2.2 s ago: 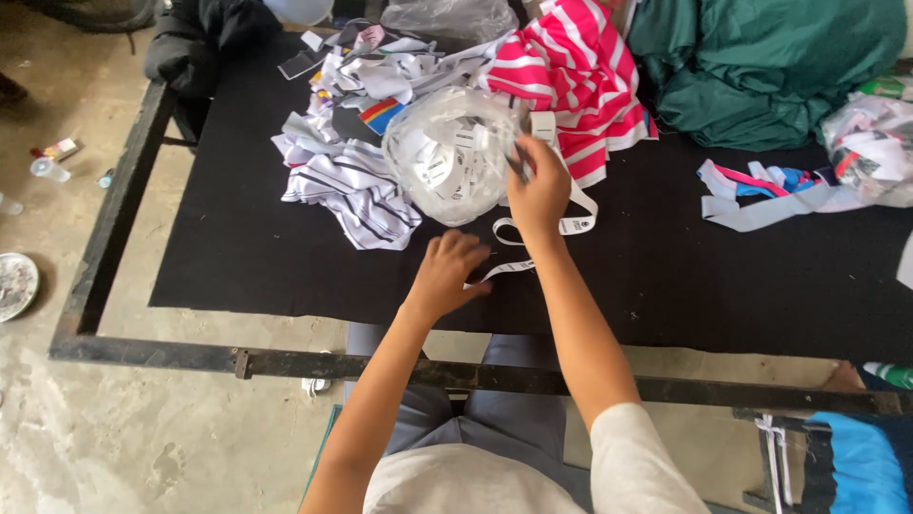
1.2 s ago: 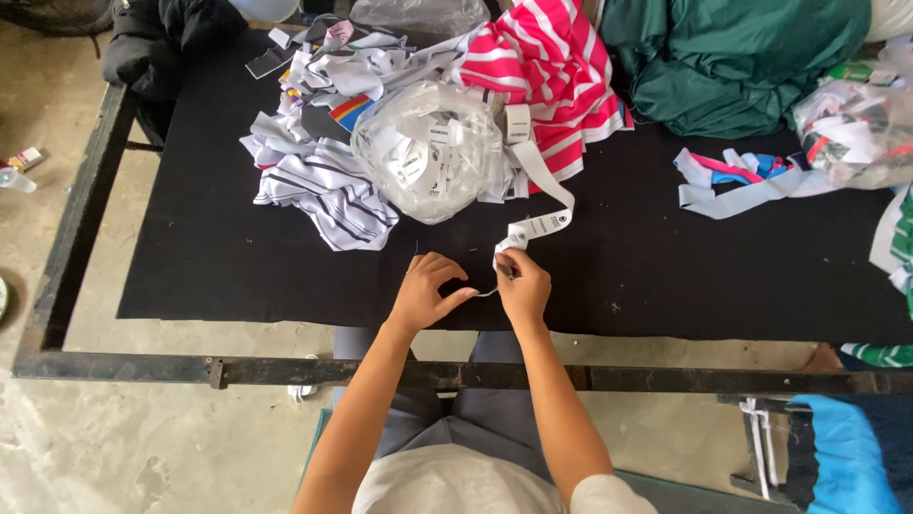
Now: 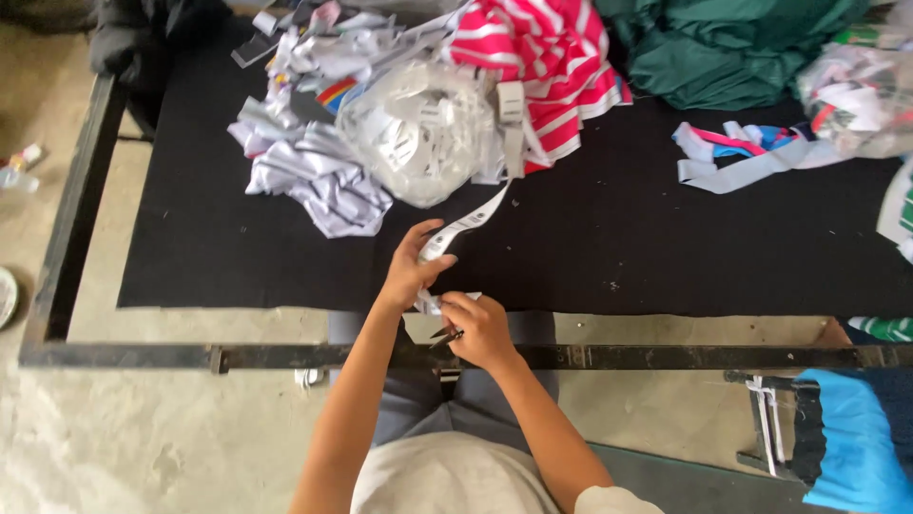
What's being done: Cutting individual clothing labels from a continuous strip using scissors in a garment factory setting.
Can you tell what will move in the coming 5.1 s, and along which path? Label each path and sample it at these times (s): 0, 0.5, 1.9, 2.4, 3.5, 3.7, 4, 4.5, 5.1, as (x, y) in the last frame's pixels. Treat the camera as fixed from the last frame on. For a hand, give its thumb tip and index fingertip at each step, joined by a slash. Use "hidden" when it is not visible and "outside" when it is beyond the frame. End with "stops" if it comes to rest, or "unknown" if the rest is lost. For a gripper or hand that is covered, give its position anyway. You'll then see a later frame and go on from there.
white printed label strip: (456, 230) (459, 240) (482, 247) (465, 242) (491, 227) (485, 234) (494, 245) (498, 241) (467, 242)
small thread snips: (447, 334) (481, 285) (494, 277) (458, 336) (483, 278) (487, 275) (524, 261) (531, 264) (518, 270)
left hand: (453, 260)/(441, 225) (438, 243)/(450, 253) (480, 279)/(477, 272) (452, 244)/(464, 274) (469, 286)/(480, 239) (474, 290)/(479, 237) (471, 294)/(470, 238) (479, 305)/(487, 285) (458, 261)/(453, 270)
right hand: (449, 319)/(448, 325) (462, 271)/(457, 266) (482, 254)/(480, 257) (447, 308)/(451, 315) (461, 264)/(466, 250) (460, 261)/(464, 260) (497, 249)/(494, 252) (497, 247)/(499, 244) (463, 273)/(458, 247)

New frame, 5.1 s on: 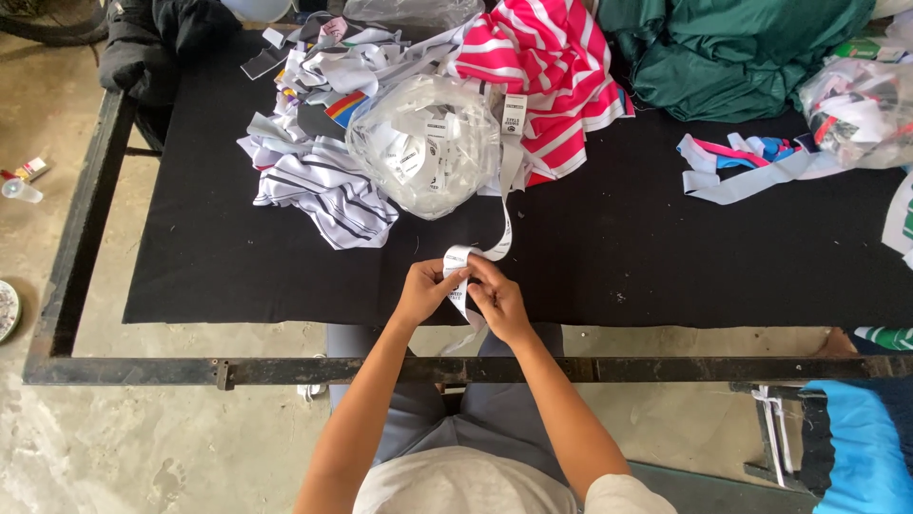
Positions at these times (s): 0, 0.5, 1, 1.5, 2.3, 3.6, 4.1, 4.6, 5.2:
white printed label strip: (478, 254) (487, 259) (481, 233) (491, 244) (542, 259) (537, 245) stops
small thread snips: (528, 282) (517, 288) hidden hidden (606, 293) hidden hidden (488, 301) (529, 271)
left hand: (468, 272)/(462, 282) (484, 299)/(475, 300) (466, 271)/(461, 273) (476, 278)/(474, 288) (403, 242)/(408, 249) (452, 260)/(453, 261) (438, 249)/(442, 253) (434, 246)/(439, 248) (457, 266)/(458, 266)
right hand: (473, 285)/(468, 259) (498, 270)/(486, 254) (477, 280)/(471, 248) (502, 267)/(499, 243) (597, 271)/(620, 257) (483, 281)/(485, 248) (476, 282)/(470, 252) (474, 285)/(469, 253) (502, 270)/(507, 226)

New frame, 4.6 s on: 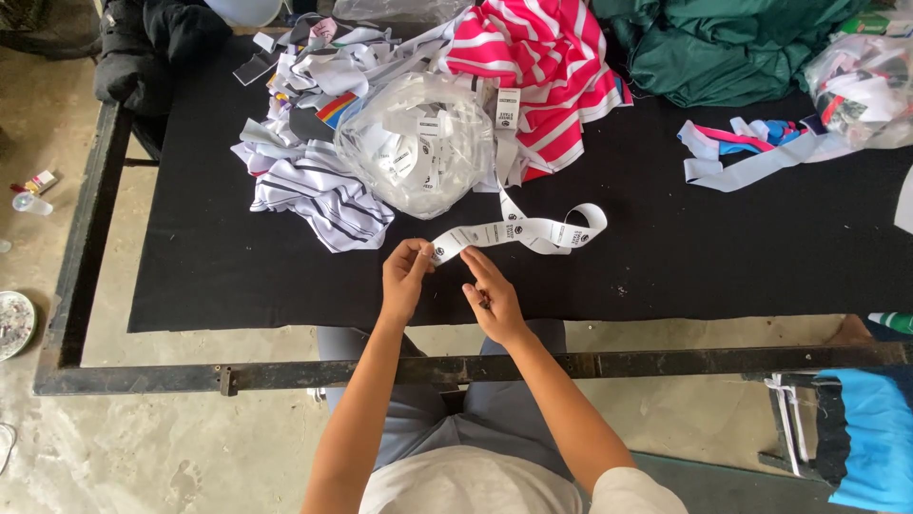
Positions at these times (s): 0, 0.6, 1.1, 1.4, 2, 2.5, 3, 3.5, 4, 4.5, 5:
white printed label strip: (524, 231) (529, 236) (579, 209) (595, 205) (548, 262) (540, 245) (578, 246) (526, 240) (522, 233) (518, 210) (516, 221)
small thread snips: (484, 300) (523, 269) (669, 233) (686, 234) (494, 279) (561, 270) (639, 250) (596, 237) (554, 225) (511, 261) (513, 272)
left hand: (428, 246)/(433, 248) (451, 266)/(453, 266) (406, 243)/(413, 244) (371, 241)/(378, 242) (477, 281)/(473, 282) (445, 259)/(444, 262) (378, 249)/(385, 250) (402, 244)/(404, 246) (414, 248)/(417, 251) (431, 252)/(433, 256) (441, 259)/(442, 260)
right hand: (470, 284)/(463, 253) (497, 268)/(500, 224) (663, 207)/(677, 169) (687, 201)/(695, 186) (473, 266)/(466, 277) (568, 224)/(557, 223) (636, 220)/(629, 219) (502, 249)/(530, 226) (545, 223)/(551, 210) (488, 262)/(479, 243) (501, 264)/(478, 244)

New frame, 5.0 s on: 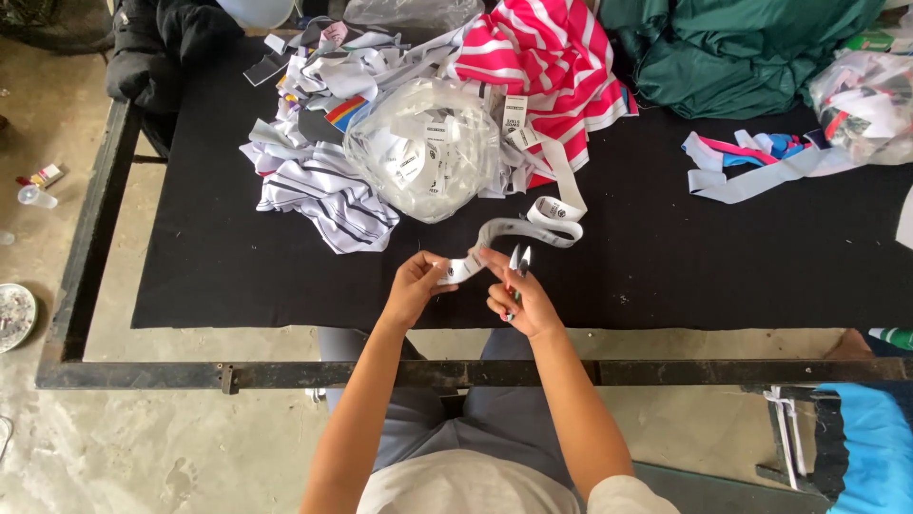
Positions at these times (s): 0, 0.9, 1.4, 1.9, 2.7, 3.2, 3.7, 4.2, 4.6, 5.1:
white printed label strip: (521, 227) (528, 248) (518, 251) (520, 245) (509, 254) (508, 240) (521, 233) stops
small thread snips: (516, 277) (504, 280) (510, 279) (496, 264) (517, 238) (520, 239) (499, 254) (493, 255) stops
left hand: (445, 262)/(446, 263) (461, 289)/(456, 254) (453, 281)/(446, 244) (455, 266)/(459, 256) (455, 256)/(451, 239) (462, 268)/(453, 230) (471, 269)/(471, 244) (480, 274)/(478, 244) stops
right hand: (505, 269)/(483, 249) (481, 290)/(469, 268) (490, 284)/(490, 266) (490, 271)/(487, 257) (512, 242)/(512, 234) (518, 241)/(522, 239) (500, 256)/(511, 255) (497, 260)/(506, 262) stops

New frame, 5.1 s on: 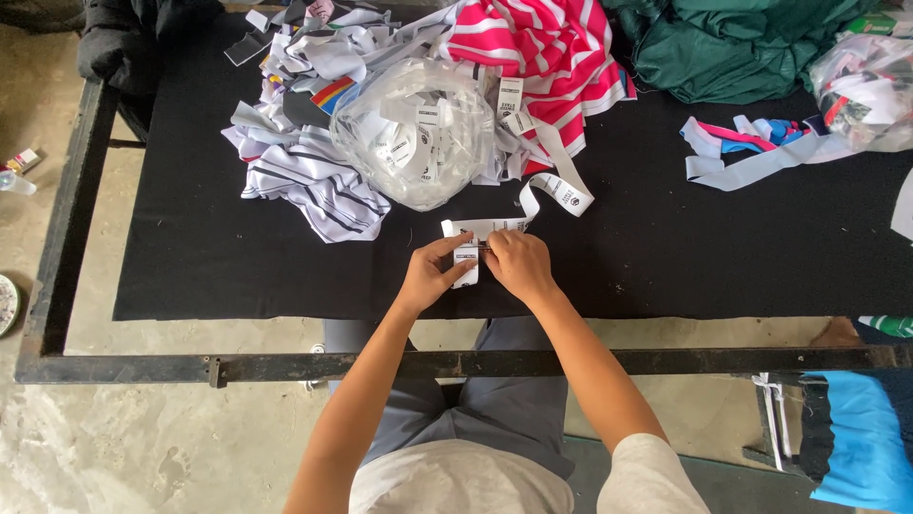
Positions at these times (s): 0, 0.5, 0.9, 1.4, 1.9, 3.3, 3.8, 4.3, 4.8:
white printed label strip: (519, 223) (519, 224) (519, 223) (520, 224) (519, 222) (524, 216) (544, 185) (528, 188) (525, 207)
small thread snips: (484, 244) (482, 245) (482, 245) (481, 245) (481, 244) (488, 263) (480, 131) (502, 228) (466, 276)
single white clothing label: hidden hidden hidden hidden hidden (465, 270) (449, 139) (430, 146) (430, 146)
left hand: (473, 265)/(470, 235) (473, 266)/(470, 234) (472, 266)/(470, 236) (472, 266)/(470, 235) (473, 267)/(470, 236) (467, 259)/(461, 232) (460, 245)/(462, 242) (458, 248)/(461, 241) (436, 240)/(427, 210)
right hand: (489, 251)/(495, 251) (489, 252)/(495, 251) (489, 252)/(496, 252) (487, 252)/(495, 252) (487, 252)/(494, 252) (472, 274)/(481, 280) (452, 143)/(467, 152) (491, 207)/(485, 203) (451, 266)/(449, 237)

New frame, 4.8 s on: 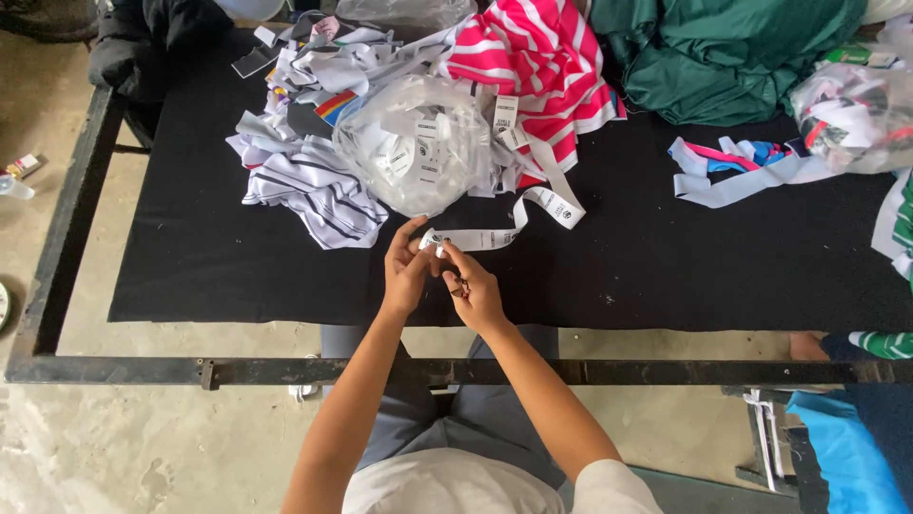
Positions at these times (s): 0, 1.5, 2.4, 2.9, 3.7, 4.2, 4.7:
white printed label strip: (519, 217) (474, 233) (496, 257) (495, 239) (427, 229) (498, 233) (554, 213)
small thread snips: (461, 283) hidden (536, 248) (517, 275) (489, 263) (523, 253) (575, 236)
left hand: (432, 248)/(424, 218) (453, 269)/(456, 248) (460, 321)/(489, 297) (464, 269)/(468, 251) (412, 230)/(424, 244) (477, 274)/(478, 274) (471, 272)/(474, 266)
right hand: (447, 273)/(445, 245) (484, 254)/(480, 247) (508, 240)/(518, 232) (516, 250)/(502, 250) (477, 255)/(475, 239) (503, 244)/(503, 227) (569, 227)/(577, 217)

